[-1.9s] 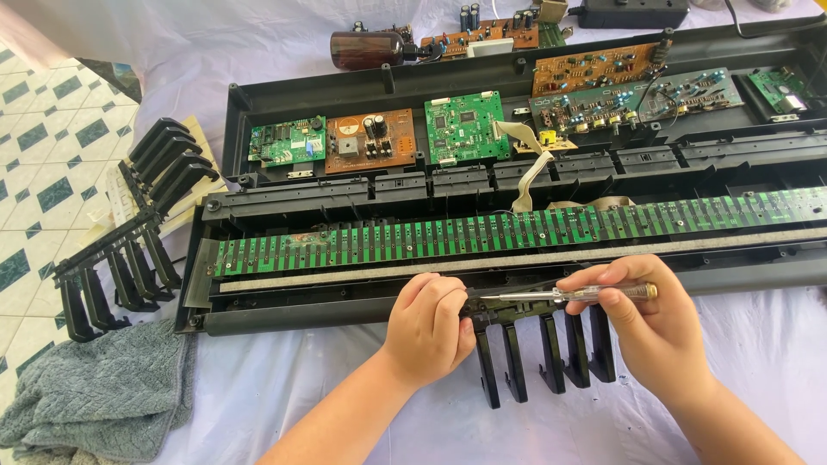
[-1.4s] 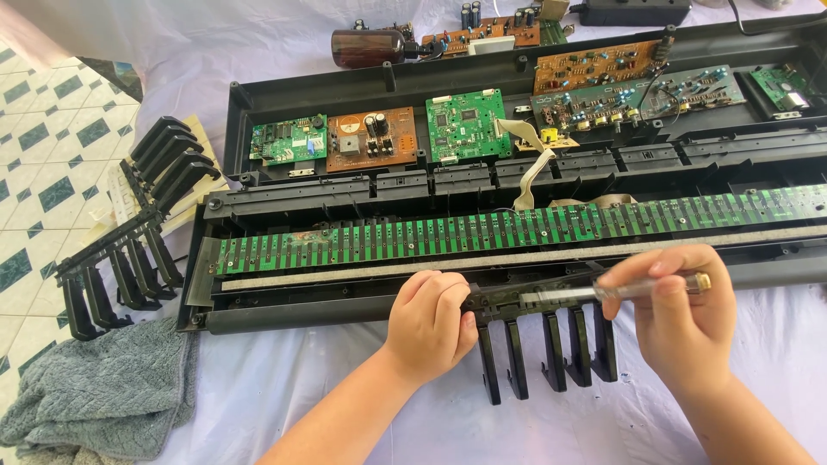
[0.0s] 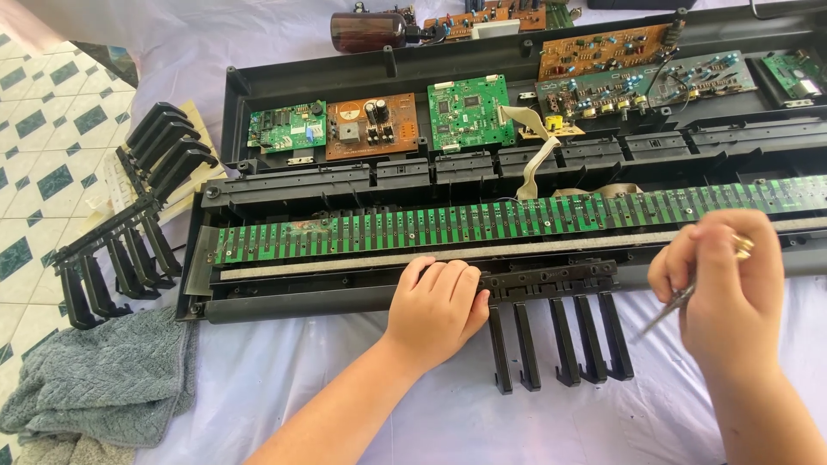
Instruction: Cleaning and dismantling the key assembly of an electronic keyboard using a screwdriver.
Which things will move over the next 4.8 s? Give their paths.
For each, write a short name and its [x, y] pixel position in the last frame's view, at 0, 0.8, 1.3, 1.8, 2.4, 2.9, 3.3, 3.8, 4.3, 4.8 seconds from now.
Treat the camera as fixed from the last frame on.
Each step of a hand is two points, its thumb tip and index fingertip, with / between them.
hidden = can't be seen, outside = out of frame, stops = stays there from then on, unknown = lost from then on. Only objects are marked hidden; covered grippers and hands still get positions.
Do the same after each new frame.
clear-handled screwdriver: [691, 289] [657, 280] [699, 335] hidden hidden hidden hidden hidden hidden hidden
black five-key assembly: [553, 316] [559, 314] [622, 343] [555, 349] [553, 346] [552, 344] stops
left hand: [482, 289]/[471, 281] [482, 293]/[472, 276] [479, 300]/[480, 301] outside outside outside outside outside outside outside
right hand: [708, 229]/[692, 240] [612, 296]/[616, 262] [659, 389]/[656, 333] [540, 450]/[545, 434] [533, 441]/[531, 422] [532, 438]/[527, 416] [531, 434]/[524, 415] stops

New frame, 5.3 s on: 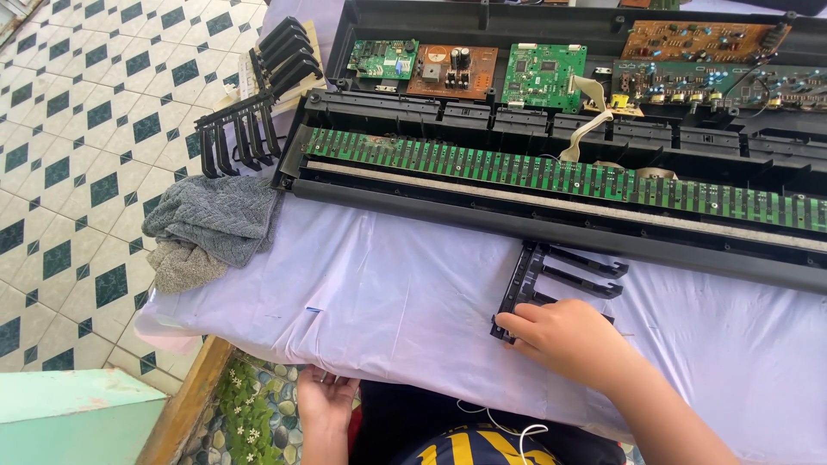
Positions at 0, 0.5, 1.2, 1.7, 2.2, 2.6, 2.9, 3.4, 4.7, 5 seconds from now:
clear-handled screwdriver: hidden [549, 359] [586, 319] [528, 292] [534, 288] [528, 310] [525, 332] [529, 350] [546, 324] [551, 310]
black five-key assembly: [553, 297] [522, 320] [532, 312] stops
left hand: [314, 366]/[324, 355] [295, 371]/[272, 362] [513, 379]/[483, 302] [514, 368]/[486, 297] [507, 348]/[486, 296] [506, 344]/[487, 295] stops
right hand: [515, 340]/[514, 328] [519, 368]/[522, 337] [617, 322]/[588, 309] [515, 323]/[525, 292] [514, 317]/[531, 285] [511, 352]/[522, 309] [512, 378]/[519, 335] [525, 375]/[521, 351] [547, 331]/[547, 323] [557, 314]/[555, 308]

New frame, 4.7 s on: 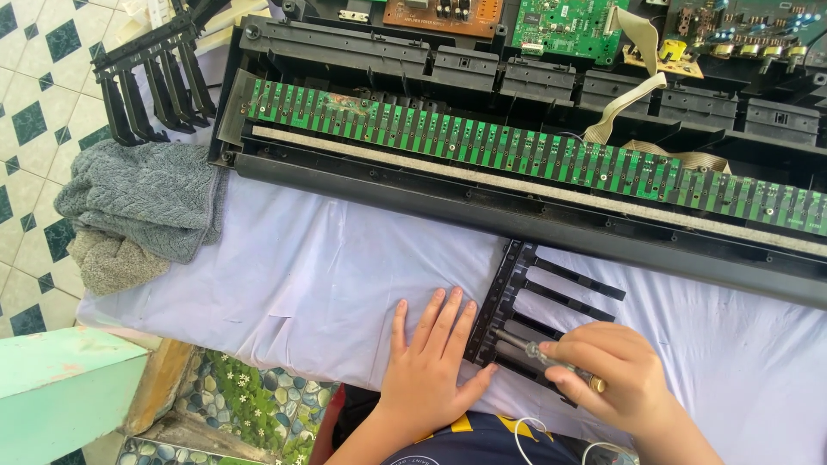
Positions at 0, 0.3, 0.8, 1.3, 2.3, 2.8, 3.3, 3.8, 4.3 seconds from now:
clear-handled screwdriver: [548, 357] [555, 339] [562, 307] [548, 316] [649, 319] [636, 301] [540, 315] [502, 323] [486, 344]
black five-key assembly: [531, 316] [531, 316] [531, 316] [531, 316] [489, 312] [466, 325] [470, 283] stops
left hand: [495, 365]/[473, 305] [495, 364]/[474, 306] [494, 364]/[473, 305] [495, 363]/[474, 304] [433, 350]/[431, 311] [399, 311]/[414, 277] [403, 257]/[417, 235] [398, 258]/[412, 233] [397, 258]/[410, 234]
right hand: [549, 369]/[548, 353] [563, 348]/[559, 334] [558, 325]/[562, 301] [534, 344]/[547, 318] [756, 320]/[671, 319] [754, 299]/[669, 302] [558, 316]/[562, 310] [502, 350]/[523, 342] [475, 375]/[501, 374]

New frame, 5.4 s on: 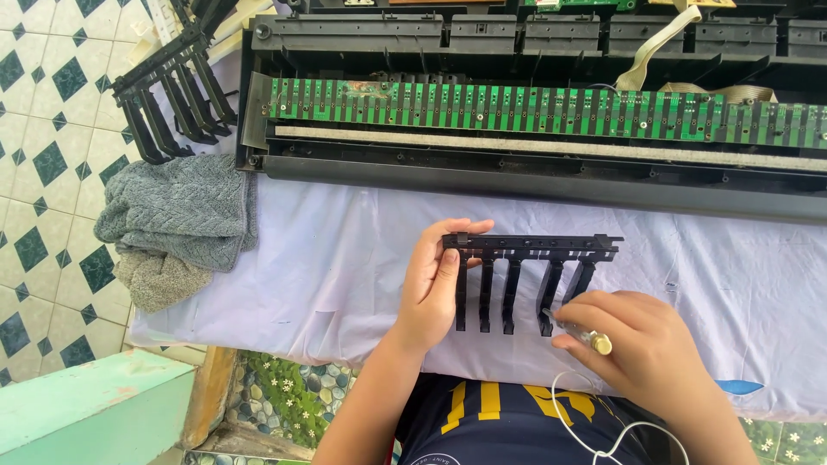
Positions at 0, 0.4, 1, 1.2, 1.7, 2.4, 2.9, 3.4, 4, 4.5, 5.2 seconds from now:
clear-handled screwdriver: [579, 333] [572, 328] [562, 274] [596, 273] [651, 269] [709, 267] [718, 283] [712, 286] [624, 269] [610, 307] [588, 342]
left hand: [452, 249]/[469, 227] [450, 245]/[463, 215] [445, 241]/[461, 210] [456, 245]/[472, 214] [455, 244]/[473, 215] [452, 245]/[472, 220] [519, 344]/[537, 332] [550, 331]/[534, 281] [512, 316]/[498, 251] [512, 314]/[500, 251] [515, 312]/[507, 251]
right hand: [559, 342]/[567, 323] [564, 345]/[555, 317] [556, 281]/[550, 265] [592, 280]/[586, 263] [646, 269]/[639, 258] [707, 268]/[712, 278] [732, 287]/[723, 286] [732, 291]/[722, 282] [631, 286]/[603, 272] [614, 324]/[593, 329] [579, 383]/[580, 383]

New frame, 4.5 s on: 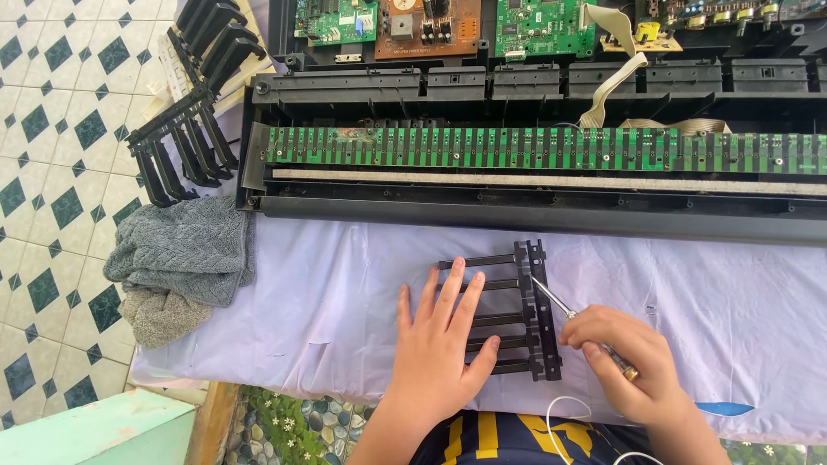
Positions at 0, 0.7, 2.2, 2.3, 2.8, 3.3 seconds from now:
clear-handled screwdriver: [584, 327] [567, 362] hidden hidden [737, 311] [747, 307]
left hand: [495, 337]/[480, 276] [497, 334]/[487, 276] [497, 330]/[489, 273] [497, 330]/[488, 274] [504, 326]/[476, 279] [484, 325]/[468, 297]
right hand: [588, 342]/[570, 348] [560, 403]/[562, 403] [674, 403]/[649, 393] [679, 395]/[659, 386] [697, 347]/[698, 321] [746, 343]/[740, 322]

